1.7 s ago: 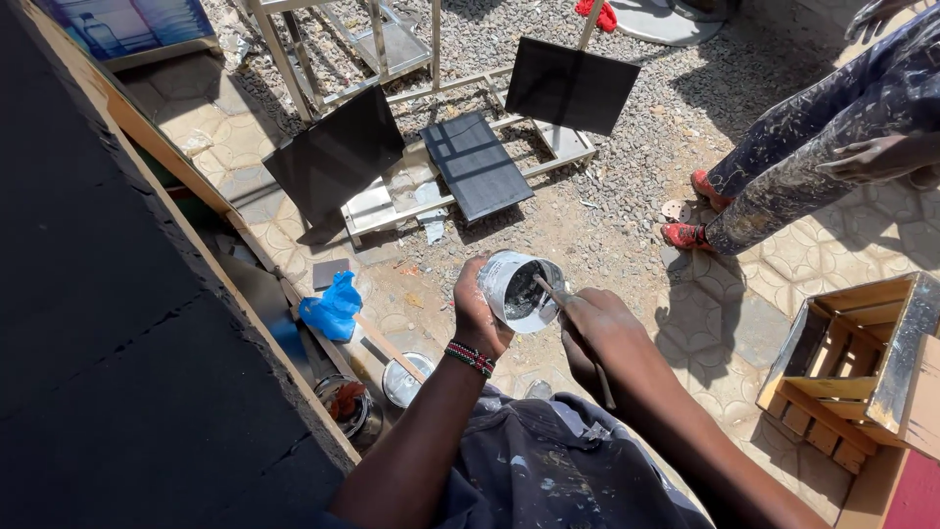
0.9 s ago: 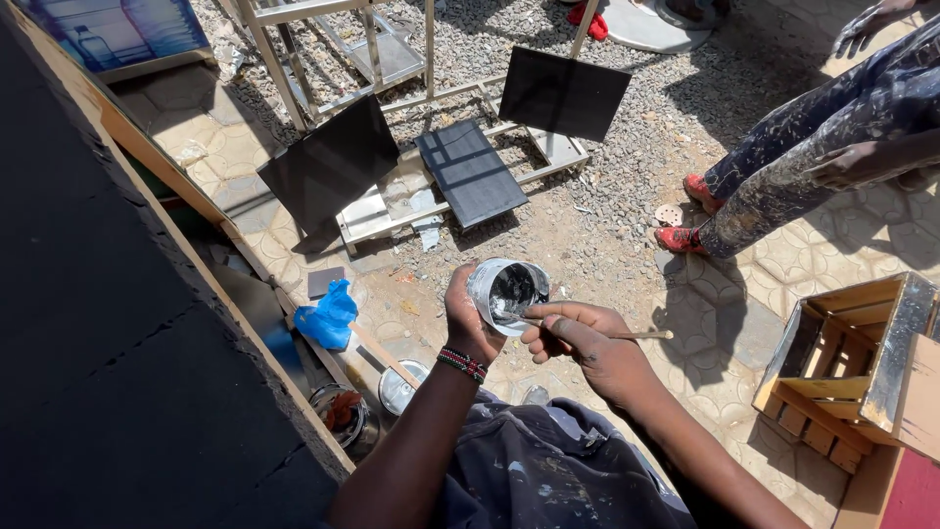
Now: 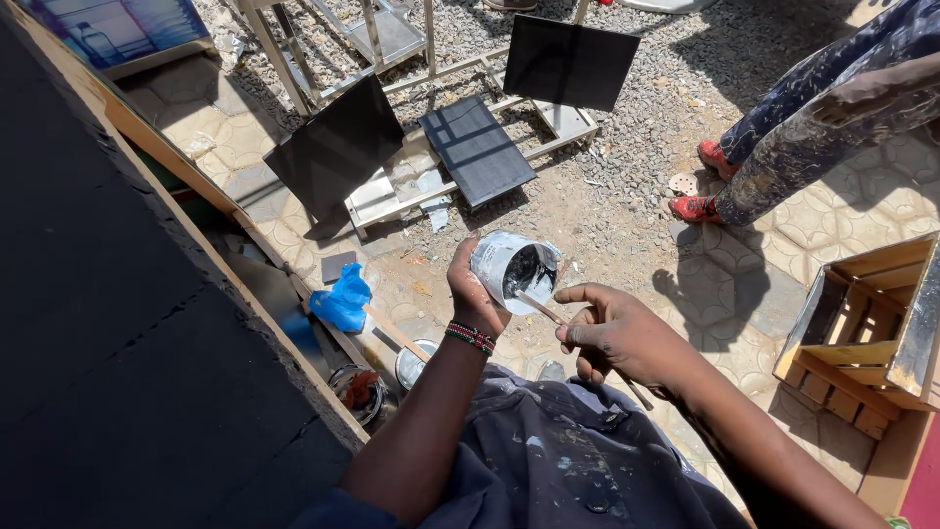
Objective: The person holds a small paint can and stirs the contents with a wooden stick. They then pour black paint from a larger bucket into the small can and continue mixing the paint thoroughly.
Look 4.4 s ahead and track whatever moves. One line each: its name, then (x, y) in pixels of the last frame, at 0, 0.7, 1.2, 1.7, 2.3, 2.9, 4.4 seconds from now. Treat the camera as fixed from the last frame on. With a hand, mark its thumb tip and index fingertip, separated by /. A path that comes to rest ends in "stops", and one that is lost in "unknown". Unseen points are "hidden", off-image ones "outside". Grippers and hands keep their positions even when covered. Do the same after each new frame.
small white paint can: (515, 272) (522, 275) (527, 280) (531, 283) (528, 279) (525, 270) (527, 279)
thin wooden stirring stick: (558, 320) (559, 298) (544, 293) (546, 270) (541, 310) (548, 268) (541, 287)
left hand: (483, 233)/(500, 230) (497, 242)/(515, 244) (500, 248)/(521, 248) (505, 251)/(528, 254) (498, 248)/(514, 250) (494, 238)/(512, 240) (501, 248)/(521, 247)
right hand: (558, 337)/(553, 313) (606, 302)/(595, 308) (569, 320)/(565, 320) (579, 288)/(569, 296) (572, 321)/(573, 334) (584, 282)/(575, 292) (565, 309)/(567, 323)

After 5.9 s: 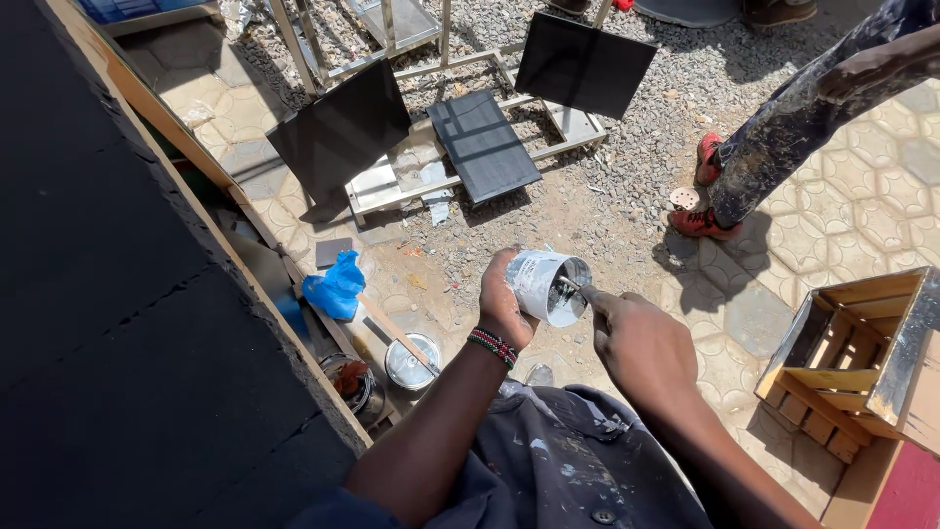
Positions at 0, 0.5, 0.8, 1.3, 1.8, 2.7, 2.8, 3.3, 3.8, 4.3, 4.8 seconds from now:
small white paint can: (548, 287) (533, 280) (529, 274) (525, 272) (526, 270) (505, 267) stops
thin wooden stirring stick: (577, 287) (562, 287) (559, 296) (535, 270) (555, 281) (539, 287) (541, 259) (513, 271) (542, 267) (541, 257) (537, 252)
left hand: (519, 246)/(531, 256) (507, 244)/(520, 246) (499, 239)/(517, 239) (506, 240)/(522, 238) (494, 234)/(508, 233) (472, 236)/(488, 232) (484, 233)/(501, 232) (475, 231)/(493, 229) (471, 225)/(492, 224) (465, 227)/(489, 226) (480, 232)/(499, 229)
right hand: (603, 323)/(589, 315) (589, 301)/(592, 309) (589, 305)/(595, 317) (560, 307)/(558, 300) (593, 312)/(585, 309) (582, 303)/(580, 316) (577, 282)/(566, 290) (551, 299)/(538, 304) (582, 287)/(577, 296) (576, 291)/(560, 280) (565, 310)/(559, 311)

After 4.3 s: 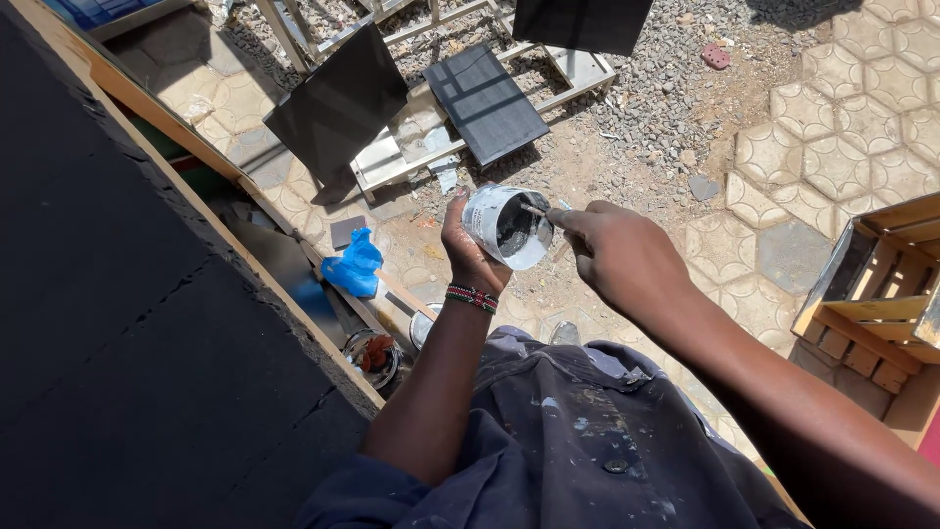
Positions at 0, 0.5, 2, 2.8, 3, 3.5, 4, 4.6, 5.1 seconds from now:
small white paint can: (508, 226) (509, 226) (520, 235) (519, 239) (522, 240) (524, 243) (522, 237) (513, 235) (514, 237)
thin wooden stirring stick: (540, 213) (535, 208) (537, 258) (532, 262) (554, 227) (550, 252) (550, 263) (555, 245) (546, 238)
left hand: (463, 191)/(489, 187) (479, 194)/(499, 189) (492, 198)/(504, 198) (496, 205)/(509, 204) (501, 200)/(511, 200) (500, 210)/(513, 208) (498, 204)/(511, 203) (476, 190)/(494, 188) (490, 200)/(503, 200)
right hand: (581, 245)/(564, 235) (569, 265)/(564, 267) (570, 280)/(566, 280) (571, 266)/(565, 280) (582, 259)/(584, 265) (581, 277)/(569, 287) (587, 269)/(589, 285) (590, 255)/(581, 267) (565, 251)/(556, 240)

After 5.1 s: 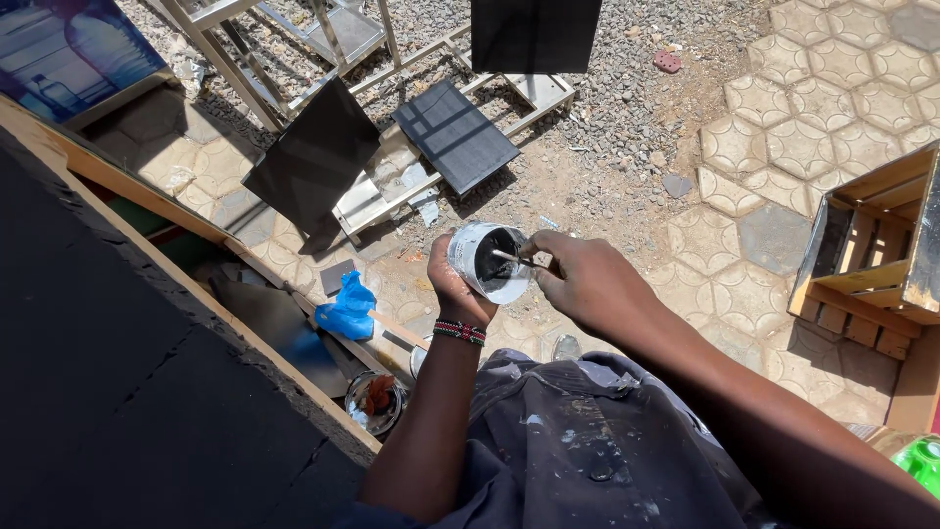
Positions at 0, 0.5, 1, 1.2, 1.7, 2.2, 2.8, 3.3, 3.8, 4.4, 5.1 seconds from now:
thin wooden stirring stick: (517, 260) (503, 266) (518, 258) (530, 287) (549, 278) (538, 260) (521, 296) (526, 262) (519, 244) (520, 276) (511, 247)
left hand: (462, 230)/(474, 228) (473, 230)/(484, 232) (483, 229)/(493, 231) (472, 229)/(482, 231) (471, 232)/(483, 229) (469, 223)/(486, 223) (471, 228)/(486, 229) (466, 225)/(479, 225) (475, 227)/(487, 232) (471, 228)/(481, 233) (461, 232)/(473, 232)
right hand: (536, 270)/(527, 261) (527, 277)/(537, 298) (540, 270)/(545, 284) (561, 308)/(567, 322) (581, 285)/(589, 302) (568, 275)/(568, 287) (535, 300)/(521, 300) (559, 289)/(549, 295) (544, 272)/(548, 283) (561, 301)/(562, 317) (537, 281)/(542, 286)

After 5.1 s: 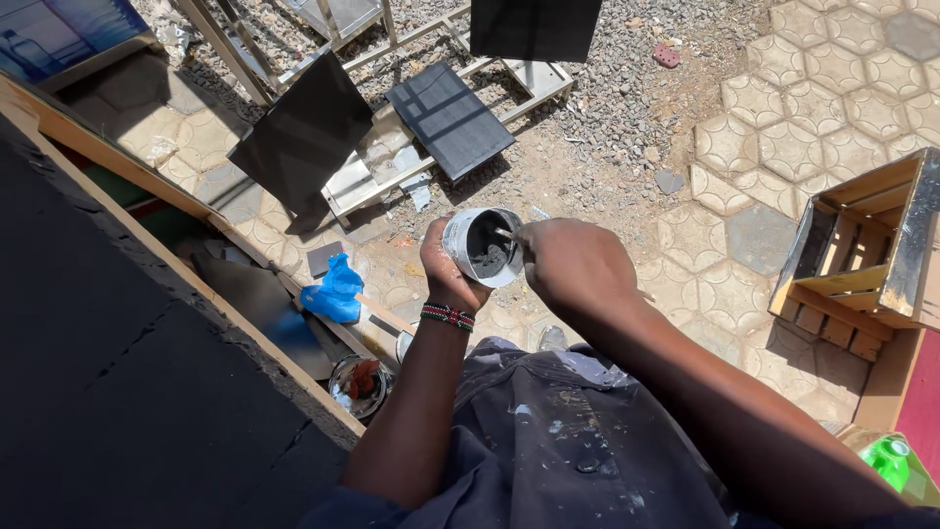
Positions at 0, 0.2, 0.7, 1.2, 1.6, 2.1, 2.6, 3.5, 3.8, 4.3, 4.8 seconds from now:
small white paint can: (483, 245) (471, 239) (477, 247) (488, 251) (495, 254) (502, 255) (508, 257) stops
thin wooden stirring stick: (508, 234) (511, 266) (504, 275) (519, 233) (514, 274) (516, 282) (529, 237) (543, 245) (524, 253) (550, 261) (526, 288)
left hand: (456, 216)/(469, 217) (442, 213)/(458, 213) (444, 210)/(468, 210) (463, 207)/(481, 209) (468, 219)/(486, 219) (478, 223)/(491, 225) (492, 221)/(508, 225) (493, 224)/(504, 232) stops
right hand: (533, 270)/(538, 274) (547, 276)/(552, 294) (552, 279)/(549, 288) (541, 245)/(543, 252) (530, 271)/(525, 282) (545, 273)/(540, 281) (562, 260)/(553, 264) (573, 265)/(570, 278) (555, 271)/(546, 274) (577, 279)/(580, 293) (554, 310)/(552, 323)

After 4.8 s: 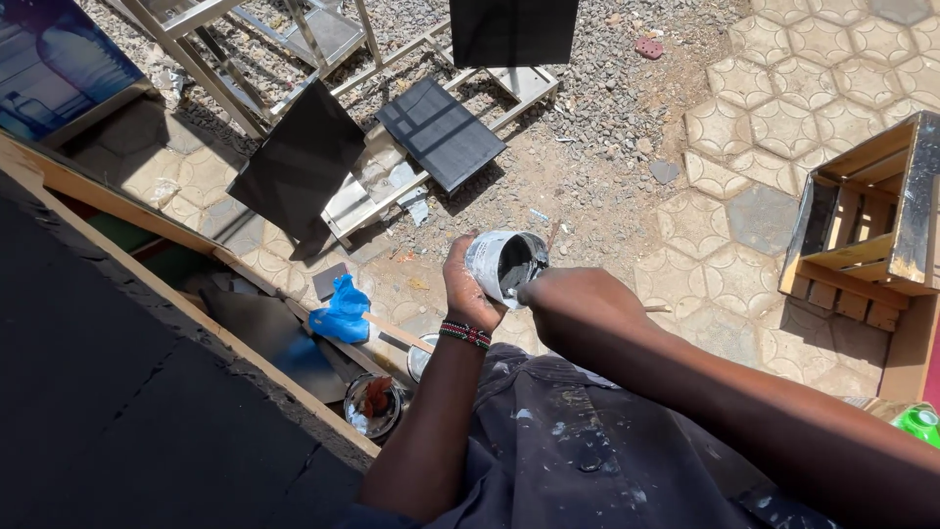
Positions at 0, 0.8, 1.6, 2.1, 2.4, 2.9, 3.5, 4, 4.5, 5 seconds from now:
thin wooden stirring stick: (520, 292) (529, 250) (531, 288) (532, 262) (527, 288) (526, 294) (549, 268) (535, 288) (539, 259) (539, 285)
left hand: (479, 234)/(492, 237) (472, 220)/(483, 222) (462, 216)/(476, 216) (482, 217)/(493, 225) (484, 228)/(491, 233) (489, 237)/(497, 239) (497, 242)/(504, 248) (484, 237)/(496, 241) (492, 229)/(512, 230) (485, 229)/(499, 229)
right hand: (549, 311)/(548, 324) (553, 264)/(555, 279) (553, 302)/(558, 317) (552, 277)/(552, 266) (560, 294)/(558, 306) (555, 302)/(559, 315) (576, 281)/(576, 293) (563, 304)/(564, 315) (565, 284)/(564, 286) (571, 290)/(569, 305)

